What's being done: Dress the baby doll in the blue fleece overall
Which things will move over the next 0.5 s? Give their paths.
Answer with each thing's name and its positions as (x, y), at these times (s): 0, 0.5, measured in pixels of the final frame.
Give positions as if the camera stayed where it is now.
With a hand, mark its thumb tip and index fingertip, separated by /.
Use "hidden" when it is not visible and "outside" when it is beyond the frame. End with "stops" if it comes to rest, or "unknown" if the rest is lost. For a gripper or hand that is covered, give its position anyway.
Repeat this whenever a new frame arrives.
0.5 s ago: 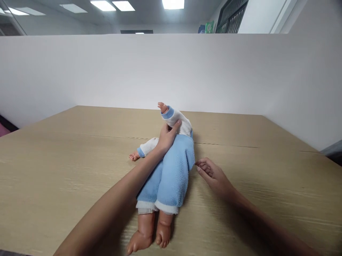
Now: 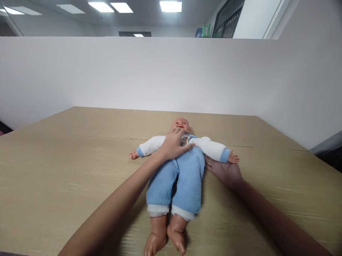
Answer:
left hand: (195, 145)/(192, 135) (154, 141)/(153, 151)
right hand: (218, 149)/(205, 152) (209, 148)/(212, 161)

